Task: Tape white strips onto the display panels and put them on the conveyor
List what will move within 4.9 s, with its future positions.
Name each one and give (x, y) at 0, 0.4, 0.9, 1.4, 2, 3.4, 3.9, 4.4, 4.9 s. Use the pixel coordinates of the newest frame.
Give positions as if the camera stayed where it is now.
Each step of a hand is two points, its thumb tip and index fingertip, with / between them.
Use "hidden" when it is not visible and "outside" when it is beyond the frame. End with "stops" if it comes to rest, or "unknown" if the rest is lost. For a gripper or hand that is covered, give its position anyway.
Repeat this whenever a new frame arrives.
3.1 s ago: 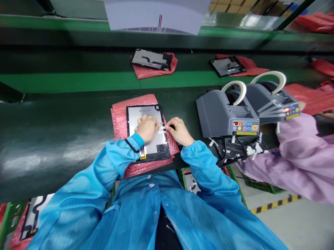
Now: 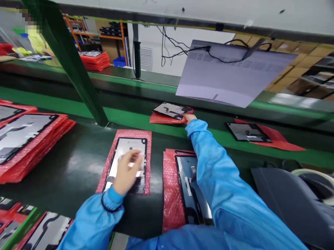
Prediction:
display panel: hidden (192, 166) (245, 189) (214, 195) (196, 196) (198, 193) stops
red bubble wrap sleeve: hidden (194, 178) (201, 195) (196, 193) (191, 194) stops
display panel: (248, 133) (248, 133) (248, 133) (248, 133) (248, 133) hidden (195, 122) (217, 125) (269, 130)
red bubble wrap sleeve: (269, 138) (269, 138) (269, 138) (269, 138) (269, 138) hidden (203, 134) (193, 135) (185, 126)
left hand: (138, 154)/(137, 154) (184, 159)/(178, 152) (200, 182)/(192, 175) (173, 174)/(168, 163) (176, 183)/(171, 167) (177, 179)/(176, 174) (186, 188)/(187, 176) (197, 153)/(194, 148) (195, 139)/(196, 139)

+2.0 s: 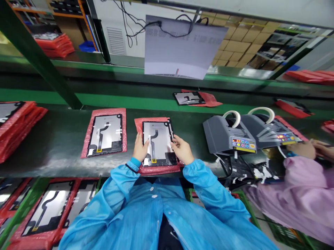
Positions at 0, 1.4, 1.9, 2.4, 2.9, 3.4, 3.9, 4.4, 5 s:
display panel: (189, 98) hidden (161, 96) (171, 91) (190, 82) (169, 131) (159, 140) stops
red bubble wrap sleeve: (206, 100) hidden (171, 106) (159, 106) (152, 98) (156, 146) (159, 143) stops
white tape strip: hidden hidden hidden hidden hidden hidden hidden (222, 144) (157, 131)
left hand: (147, 140)/(143, 131) (145, 135)/(144, 133) (147, 135)/(148, 128) (163, 118)/(161, 116) (159, 107)/(161, 107) (139, 165)/(147, 165) (140, 167)/(149, 168) (150, 140)/(154, 136) (151, 146)/(157, 136)

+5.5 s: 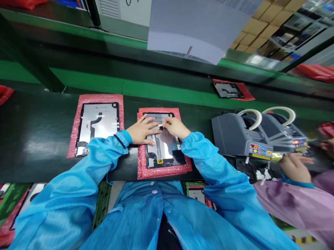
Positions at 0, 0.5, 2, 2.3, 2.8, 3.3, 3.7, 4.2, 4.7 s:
white tape strip: hidden hidden (256, 160) (206, 150) (188, 136) (179, 137) (178, 138) stops
white tape strip: hidden hidden (280, 166) (222, 140) (202, 125) (189, 126) (187, 125) (188, 128) (179, 132)
left hand: (155, 145)/(162, 133) (155, 145)/(161, 133) (195, 146)/(191, 141) (205, 149)/(199, 146) (185, 136)/(180, 138) (177, 135)/(173, 139) (175, 136)/(171, 140) (174, 132)/(170, 131) (174, 130)/(172, 133)
right hand: (162, 124)/(161, 128) (159, 126)/(162, 128) (256, 160)/(270, 168) (210, 152)/(220, 146) (193, 137)/(201, 131) (182, 137)/(189, 130) (181, 138)/(187, 129) (183, 135)/(187, 131) (184, 131)/(183, 133)

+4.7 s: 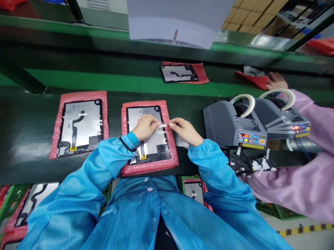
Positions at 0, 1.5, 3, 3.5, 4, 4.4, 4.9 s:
display panel: (148, 135) (148, 135) (86, 128) (79, 122) stops
red bubble wrap sleeve: (149, 138) (149, 138) (90, 132) (79, 125) stops
display panel: (179, 73) (179, 73) hidden (139, 72) (146, 141) (149, 134) (151, 136)
red bubble wrap sleeve: (190, 73) (190, 73) hidden (145, 78) (148, 150) (149, 142) (151, 141)
white tape strip: (163, 126) (96, 116) stops
white tape strip: hidden hidden hidden hidden hidden (240, 151) (159, 123)
left hand: (158, 124)/(157, 127) (146, 126)/(145, 125) (59, 121)/(57, 127) (110, 107)/(116, 109) (138, 126)/(134, 126) (133, 122)/(125, 119) (143, 139)/(149, 129)

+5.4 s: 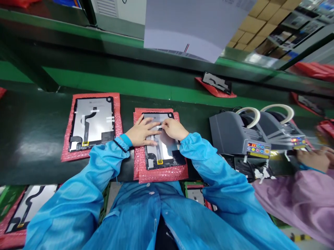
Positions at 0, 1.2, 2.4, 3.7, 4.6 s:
white tape strip: hidden (259, 161) (190, 140) (179, 137) (178, 138)
white tape strip: hidden hidden (205, 128) (186, 125) (184, 131)
left hand: (156, 145)/(161, 133) (167, 136)/(165, 129) (187, 139)/(180, 142) (173, 137)/(171, 140) (180, 127)/(176, 128)
right hand: (162, 125)/(161, 128) (257, 160)/(249, 163) (194, 141)/(200, 134) (180, 137)/(186, 129) (187, 131)/(185, 135)

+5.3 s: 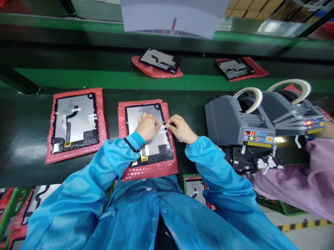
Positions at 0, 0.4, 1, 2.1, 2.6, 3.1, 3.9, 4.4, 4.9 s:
display panel: (149, 135) (149, 135) (149, 135) (85, 121) (86, 128) (71, 125) stops
red bubble wrap sleeve: (149, 140) (149, 140) (149, 140) (86, 128) (89, 132) (71, 130) stops
display panel: (160, 60) (160, 60) (160, 60) (160, 60) (118, 56) (109, 56) (181, 134) (145, 138) (146, 135)
red bubble wrap sleeve: (157, 69) (157, 69) (157, 69) (157, 69) (115, 67) (94, 66) (134, 140) (145, 139) (144, 138)
white tape strip: hidden hidden hidden (79, 104) (77, 115) (76, 113) (75, 110) stops
white tape strip: (163, 126) (163, 128) (92, 115) stops
left hand: (159, 124)/(156, 129) (160, 126)/(157, 131) (147, 124)/(147, 124) (37, 118)/(43, 119) (51, 124)/(54, 128) (47, 116)/(54, 115) (143, 135)/(138, 127) (124, 129)/(125, 123) (123, 124)/(119, 112)
right hand: (166, 125)/(167, 127) (164, 127)/(166, 129) (172, 131)/(164, 129) (94, 106)/(108, 81) (135, 69)/(140, 69) (125, 61)/(124, 60) (195, 141)/(196, 141) (159, 136)/(161, 139) (249, 152)/(236, 155)

